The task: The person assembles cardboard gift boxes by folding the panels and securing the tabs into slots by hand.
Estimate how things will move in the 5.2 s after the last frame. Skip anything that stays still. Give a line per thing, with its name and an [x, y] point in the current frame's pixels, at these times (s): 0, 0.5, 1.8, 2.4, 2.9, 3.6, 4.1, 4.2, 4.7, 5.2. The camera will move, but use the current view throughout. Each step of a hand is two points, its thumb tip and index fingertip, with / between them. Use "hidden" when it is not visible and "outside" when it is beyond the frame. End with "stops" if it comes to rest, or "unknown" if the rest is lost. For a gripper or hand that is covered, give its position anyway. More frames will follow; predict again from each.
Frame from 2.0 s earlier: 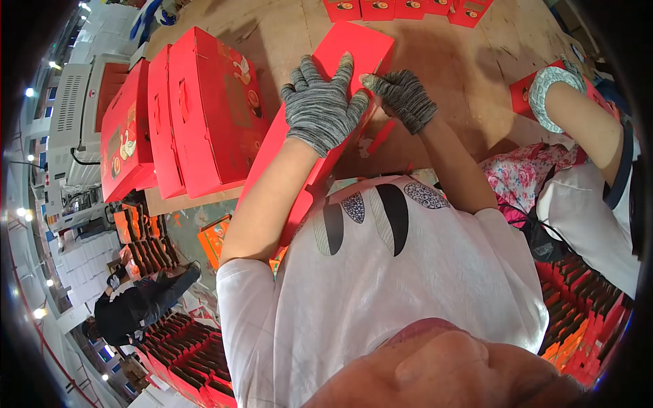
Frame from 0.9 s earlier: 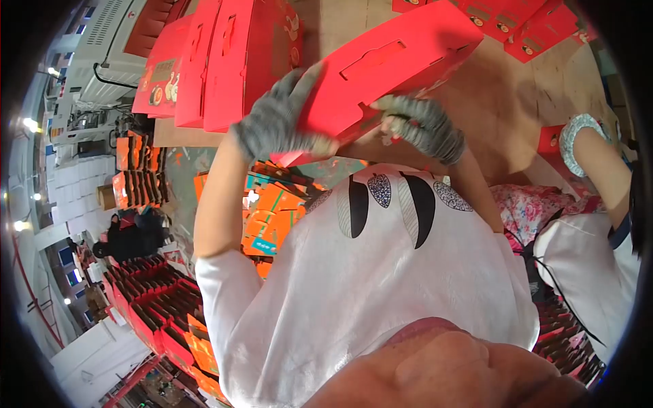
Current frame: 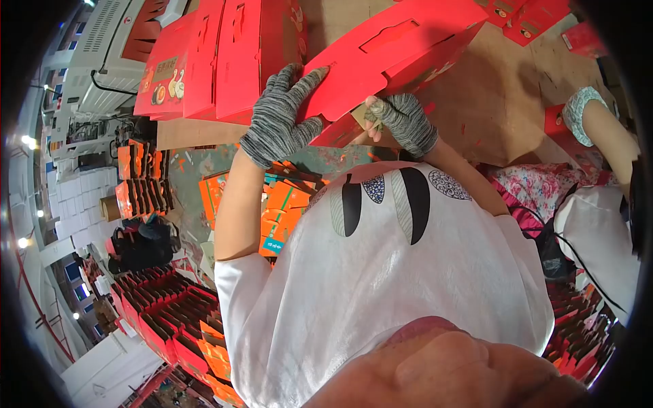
red cardboard gift box: [386, 63] [382, 66] [378, 53] [372, 51] [369, 52] [369, 53] [376, 54] stops
left hand: [311, 119]/[320, 68] [337, 120]/[342, 72] [339, 114]/[353, 74] [339, 116]/[324, 58] [331, 115]/[318, 58] [334, 118]/[343, 71] [336, 120]/[329, 65] [336, 117]/[326, 65] [333, 105]/[332, 66] [346, 108]/[332, 59]
right hand: [367, 99]/[364, 107] [355, 97]/[353, 115] [396, 71]/[391, 64] [362, 73]/[348, 55] [356, 102]/[343, 85] [342, 102]/[345, 114] [336, 113]/[339, 101] [340, 116]/[339, 104] [340, 96]/[341, 119] [362, 113]/[355, 91]

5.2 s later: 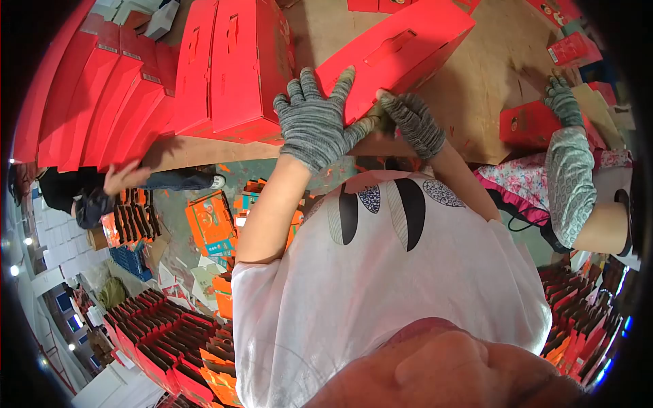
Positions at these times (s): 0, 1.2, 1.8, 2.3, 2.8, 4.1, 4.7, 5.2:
red cardboard gift box: [393, 57] [288, 42] stops
red cardboard gift box with white insert: [363, 5] outside outside [384, 46] [398, 42] [415, 89] [396, 92] [422, 96]
left hand: [366, 118]/[351, 67] [321, 108]/[291, 65] [319, 101]/[287, 66] [374, 158]/[332, 117] [389, 156]/[324, 137] [369, 186]/[341, 163] [340, 173]/[332, 160] [313, 202]/[291, 184]
right hand: [382, 124]/[373, 101] outside outside [532, 126]/[518, 112] outside outside [441, 8]/outside [473, 33]/[457, 23]

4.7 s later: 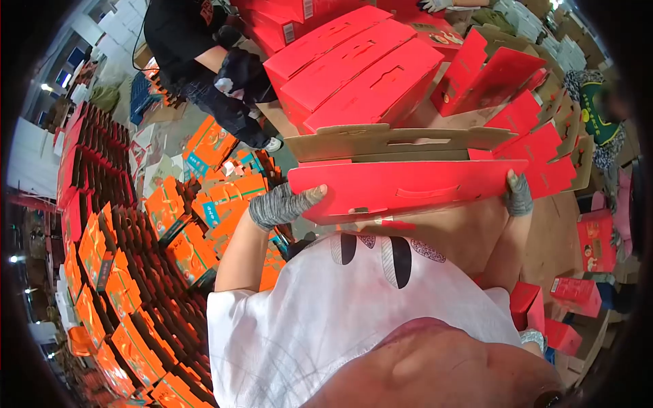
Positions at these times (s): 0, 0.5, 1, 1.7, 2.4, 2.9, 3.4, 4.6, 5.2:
red cardboard gift box with white insert: [406, 178] [408, 194] [413, 189] [406, 184] [404, 193] [388, 191] [374, 200] [366, 208] [348, 189]
left hand: [326, 186]/[330, 179] [292, 192]/[292, 169] [306, 189]/[299, 170] [352, 219]/[358, 144] [342, 211]/[358, 155] [334, 211]/[346, 156] [310, 180]/[298, 161] [280, 177]/[279, 155] [330, 178]/[350, 99]
right hand: [500, 174]/[506, 157] [499, 203]/[496, 188] [500, 179]/[506, 167] [444, 182]/[459, 168] [440, 194]/[454, 181] [429, 182]/[434, 180] [405, 189]/[412, 180] [492, 227]/[505, 217] [481, 228]/[499, 221]

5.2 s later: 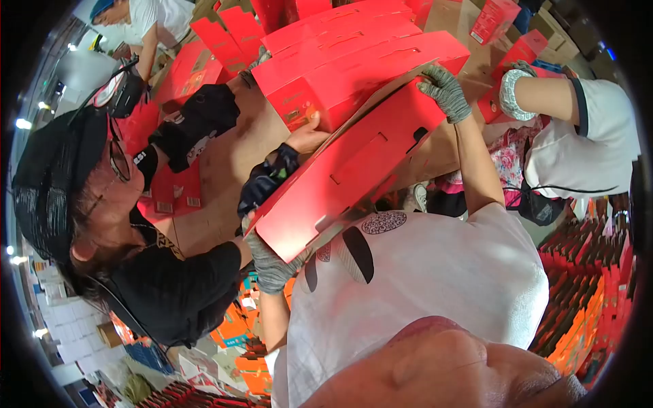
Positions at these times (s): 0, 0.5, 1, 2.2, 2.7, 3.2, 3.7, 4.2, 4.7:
red cardboard gift box: [388, 69] [388, 69] [434, 51] [418, 57] [453, 49] [496, 22] [490, 29] hidden hidden
red cardboard gift box with white insert: [349, 168] [354, 165] [324, 179] [248, 174] [252, 181] [252, 186] [249, 185] stops
left hand: [337, 176]/[281, 128] [315, 239]/[264, 207] [324, 84]/[323, 60] [202, 229]/[191, 219] [204, 216]/[194, 211] [206, 224]/[196, 221] [201, 254]/[194, 244] [204, 260]/[199, 249] [201, 262]/[195, 249]
right hand: [418, 83]/[418, 67] [432, 85]/[432, 76] [398, 91]/[425, 57] [402, 109]/[417, 82] [460, 86]/[469, 61] [439, 45]/[448, 35] [307, 87]/[303, 66] [355, 33]/[351, 40] [367, 101]/[363, 99]

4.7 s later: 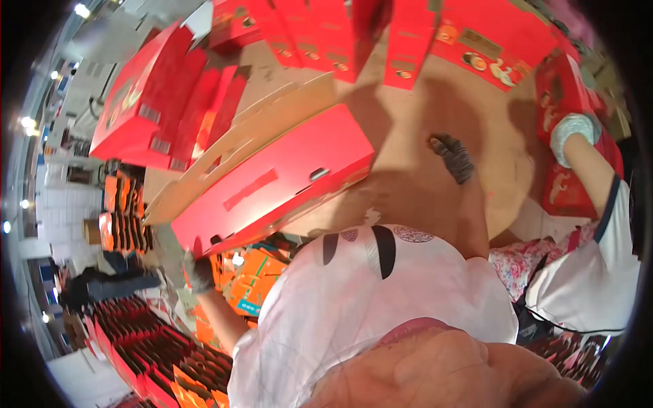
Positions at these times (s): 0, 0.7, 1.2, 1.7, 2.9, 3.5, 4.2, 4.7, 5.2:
red cardboard gift box with white insert: [267, 178] [260, 148] [263, 147] [241, 151] [247, 142] [241, 148] [261, 163] [262, 153] [253, 158]
left hand: [186, 249]/[186, 230] [191, 154]/[189, 135] [194, 142]/[190, 131] [192, 139]/[189, 130] [194, 144]/[190, 136] [155, 142]/[171, 134] [251, 189]/[285, 122] [270, 165]/[288, 119] [277, 159]/[292, 108]
right hand: [434, 142]/[430, 136] [364, 104]/[383, 86] [357, 100]/[360, 90] [236, 175]/[214, 137] [209, 132]/[227, 129] [248, 179]/[235, 146] [258, 213]/[253, 198] [339, 143]/[341, 118] [330, 138]/[319, 116]

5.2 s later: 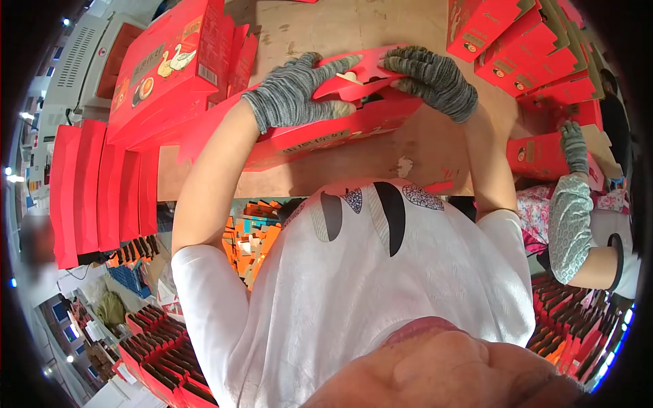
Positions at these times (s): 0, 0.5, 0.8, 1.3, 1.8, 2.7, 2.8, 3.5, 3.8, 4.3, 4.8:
red cardboard gift box with white insert: [306, 114] [303, 117] [302, 114] [306, 123] [297, 121] [333, 124] [333, 122] [318, 125] [315, 124] [314, 127] [324, 125]
left hand: [337, 112]/[348, 57] [350, 130]/[372, 88] [347, 126]/[368, 86] [349, 132]/[381, 88] [343, 124]/[373, 86] [369, 120]/[385, 84] [369, 120]/[385, 84] [366, 127]/[375, 77] [357, 135]/[365, 66] [365, 118]/[376, 88] [370, 100]/[373, 62]
right hand: [396, 87]/[384, 65] [393, 107]/[383, 81] [391, 107]/[381, 78] [402, 101]/[391, 59] [373, 31]/[379, 10] [405, 111]/[416, 90] [403, 107]/[415, 90] [394, 88]/[414, 71] [403, 170]/[397, 150] [387, 95]/[376, 120] [385, 89]/[387, 116]

